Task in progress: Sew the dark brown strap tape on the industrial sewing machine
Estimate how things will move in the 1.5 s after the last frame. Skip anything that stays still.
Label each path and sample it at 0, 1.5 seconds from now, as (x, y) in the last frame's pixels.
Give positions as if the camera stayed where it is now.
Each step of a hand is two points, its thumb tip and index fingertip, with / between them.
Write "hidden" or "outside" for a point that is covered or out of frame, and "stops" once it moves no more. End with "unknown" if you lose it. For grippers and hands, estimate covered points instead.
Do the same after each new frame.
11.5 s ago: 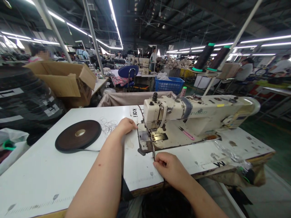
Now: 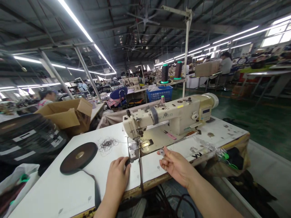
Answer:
left hand: (129, 163)/(129, 157) (162, 157)/(161, 161)
right hand: (165, 147)/(159, 152) (164, 153)/(160, 160)

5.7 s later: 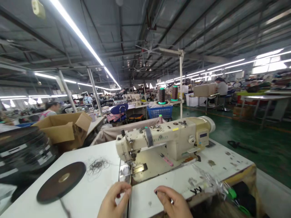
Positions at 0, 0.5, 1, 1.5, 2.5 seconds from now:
small silver bobbin: (156, 193) (134, 217) (132, 217) (130, 216) (132, 213)
dark metal bobbin case: hidden (113, 192) (111, 188) (131, 204) (134, 212)
left hand: (126, 186)/(127, 186) (107, 200)/(111, 184) (113, 191)/(116, 185) (128, 207)/(135, 197) (134, 208)/(138, 204)
right hand: (157, 192)/(154, 192) (133, 215)/(132, 217) (134, 204)/outside (135, 199)/outside (137, 198)/(143, 213)

